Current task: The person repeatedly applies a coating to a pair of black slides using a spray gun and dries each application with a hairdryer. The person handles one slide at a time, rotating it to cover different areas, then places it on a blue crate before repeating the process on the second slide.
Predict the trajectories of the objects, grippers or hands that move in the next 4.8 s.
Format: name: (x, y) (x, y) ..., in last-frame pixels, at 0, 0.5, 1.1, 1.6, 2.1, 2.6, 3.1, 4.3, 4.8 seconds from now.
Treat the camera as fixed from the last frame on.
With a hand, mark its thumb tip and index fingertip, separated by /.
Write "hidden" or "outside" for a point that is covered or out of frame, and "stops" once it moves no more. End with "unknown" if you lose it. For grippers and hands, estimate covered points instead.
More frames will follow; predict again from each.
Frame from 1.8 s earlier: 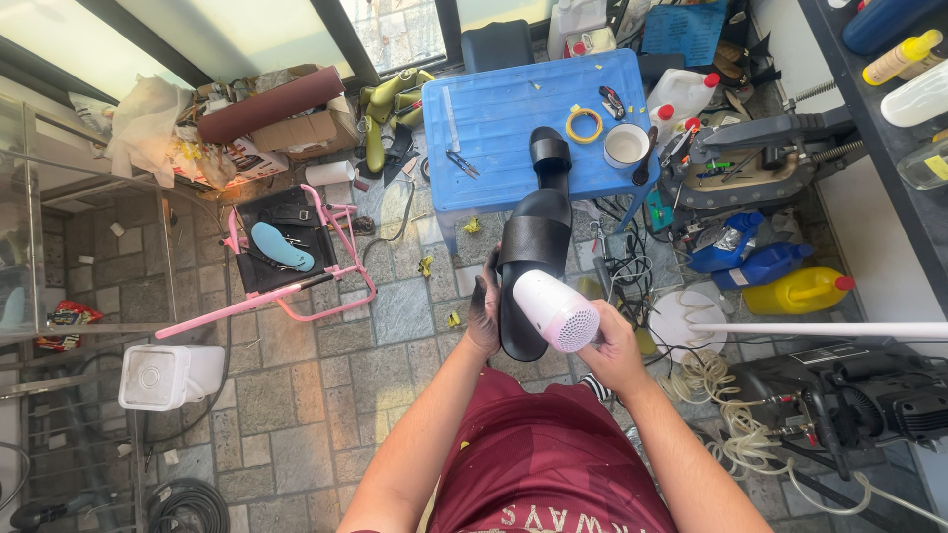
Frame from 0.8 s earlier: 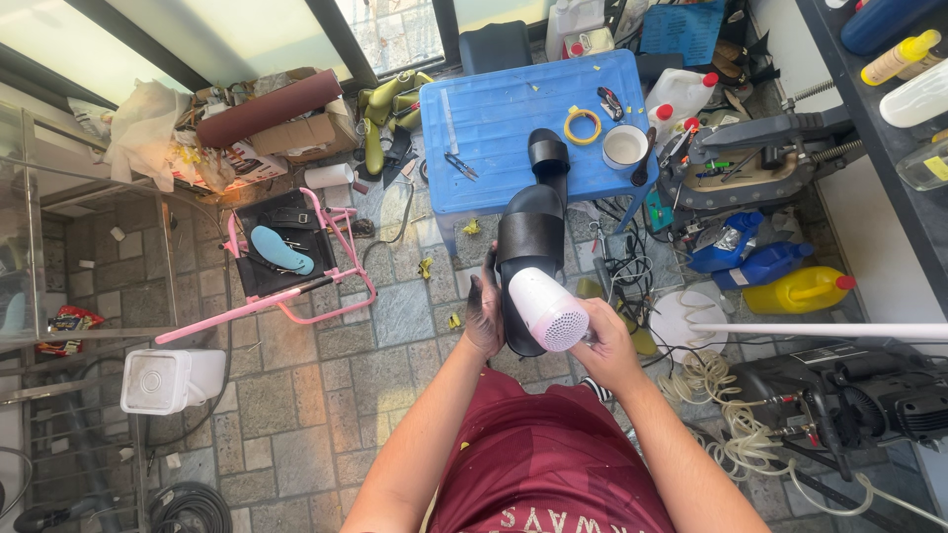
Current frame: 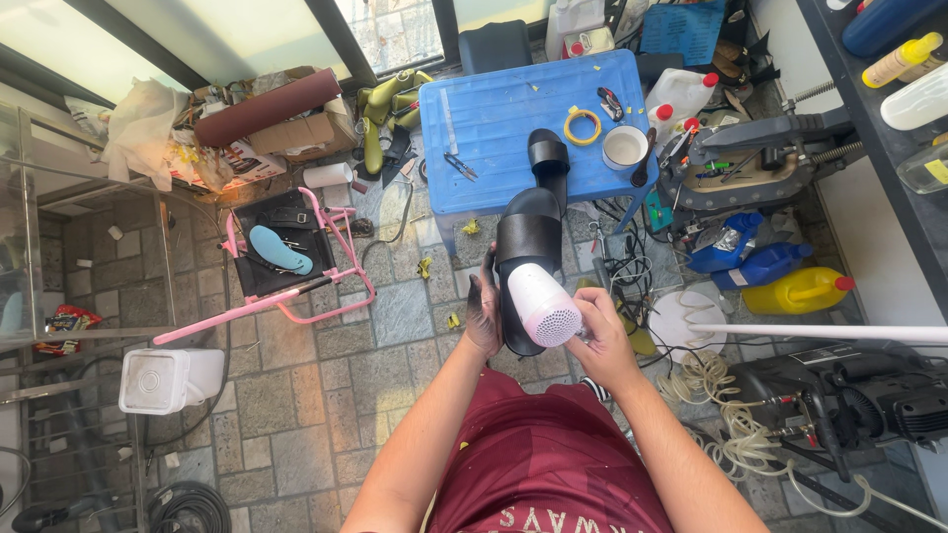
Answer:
black slide sandal: (527, 266) (527, 266) (524, 270) (538, 298) (528, 281) (544, 257) (552, 253) (571, 260) (569, 258)
pink and white hairdryer: (544, 305) (541, 307) (605, 303) (639, 233) (637, 233) (602, 284) (583, 293) (583, 361) (570, 364)
left hand: (468, 277)/(493, 243) (466, 275)/(494, 243) (460, 268)/(496, 241) (483, 286)/(515, 259) (470, 270)/(501, 245) (469, 252)/(514, 222) (475, 254)/(516, 221) (489, 264)/(535, 227) (487, 267)/(532, 228)
right hand: (559, 335)/(564, 307) (560, 336)/(562, 309) (612, 325)/(616, 305) (641, 266)/(645, 255) (639, 268)/(640, 254) (616, 315)/(619, 280) (604, 325)/(604, 294) (581, 385)/(557, 284) (568, 390)/(542, 297)

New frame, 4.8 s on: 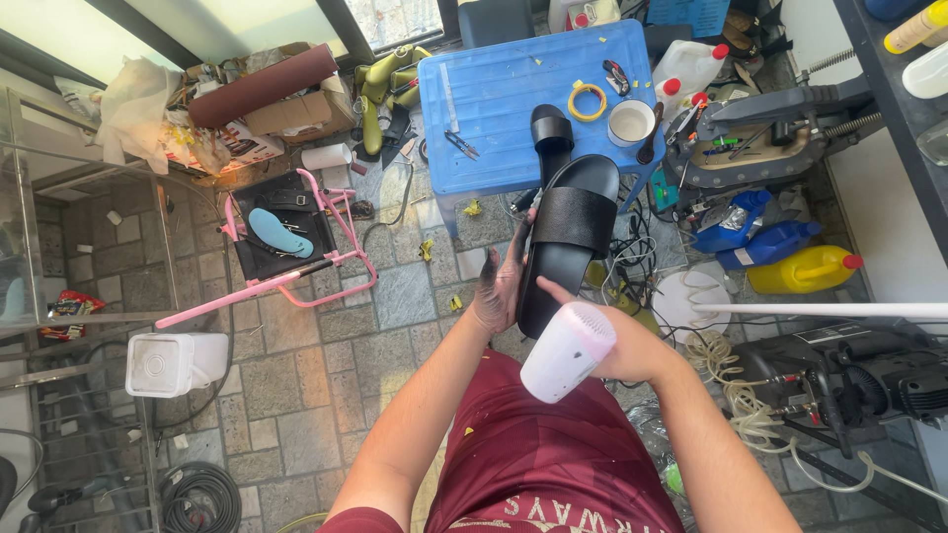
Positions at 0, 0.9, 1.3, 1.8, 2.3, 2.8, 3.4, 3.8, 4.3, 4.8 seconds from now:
black slide sandal: (569, 243) (562, 241) (546, 238) (528, 263) (501, 220) (490, 147) (480, 155) stops
pink and white hairdryer: (569, 351) (564, 357) (633, 302) (674, 264) (673, 244) (662, 262) (673, 259) (705, 270) outside hidden
left hand: (485, 252)/(532, 212) (483, 247)/(526, 207) (468, 241)/(513, 205) (460, 260)/(500, 229) (455, 225)/(473, 202) (463, 130)/(476, 133) (445, 139)/(472, 153) (424, 175)/(419, 180) (485, 239)/(477, 243) (431, 392)/(427, 410)
right hand: (566, 376)/(540, 282) (566, 372)/(541, 317) (621, 323)/(631, 290) (657, 300)/(688, 285) (674, 294)/(689, 267) (660, 314)/(689, 292) (658, 311)/(685, 300) (675, 323)/(702, 321) (906, 267)/(943, 258) (941, 221)/outside

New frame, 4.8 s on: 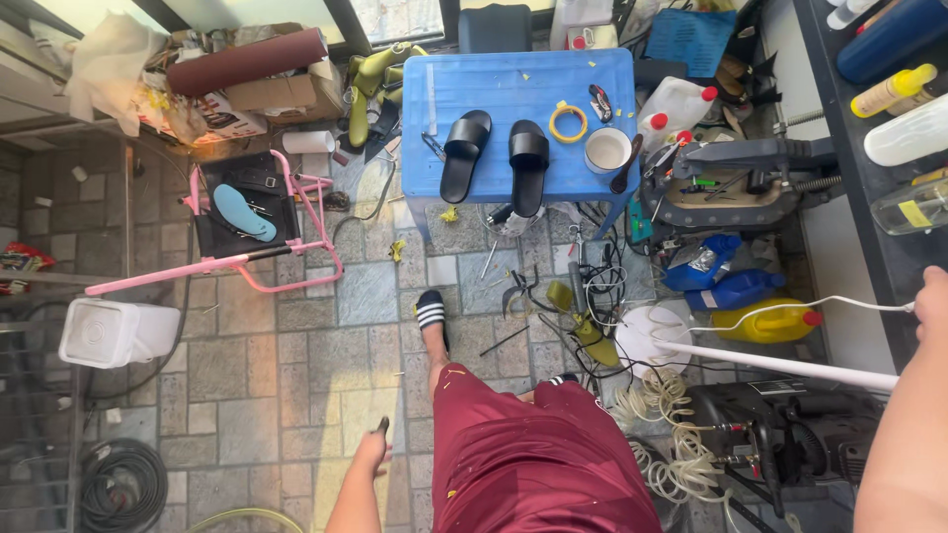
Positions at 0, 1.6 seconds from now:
left hand: (392, 400)/(388, 416) (453, 381)/(442, 377)
right hand: (909, 289)/(924, 282) outside

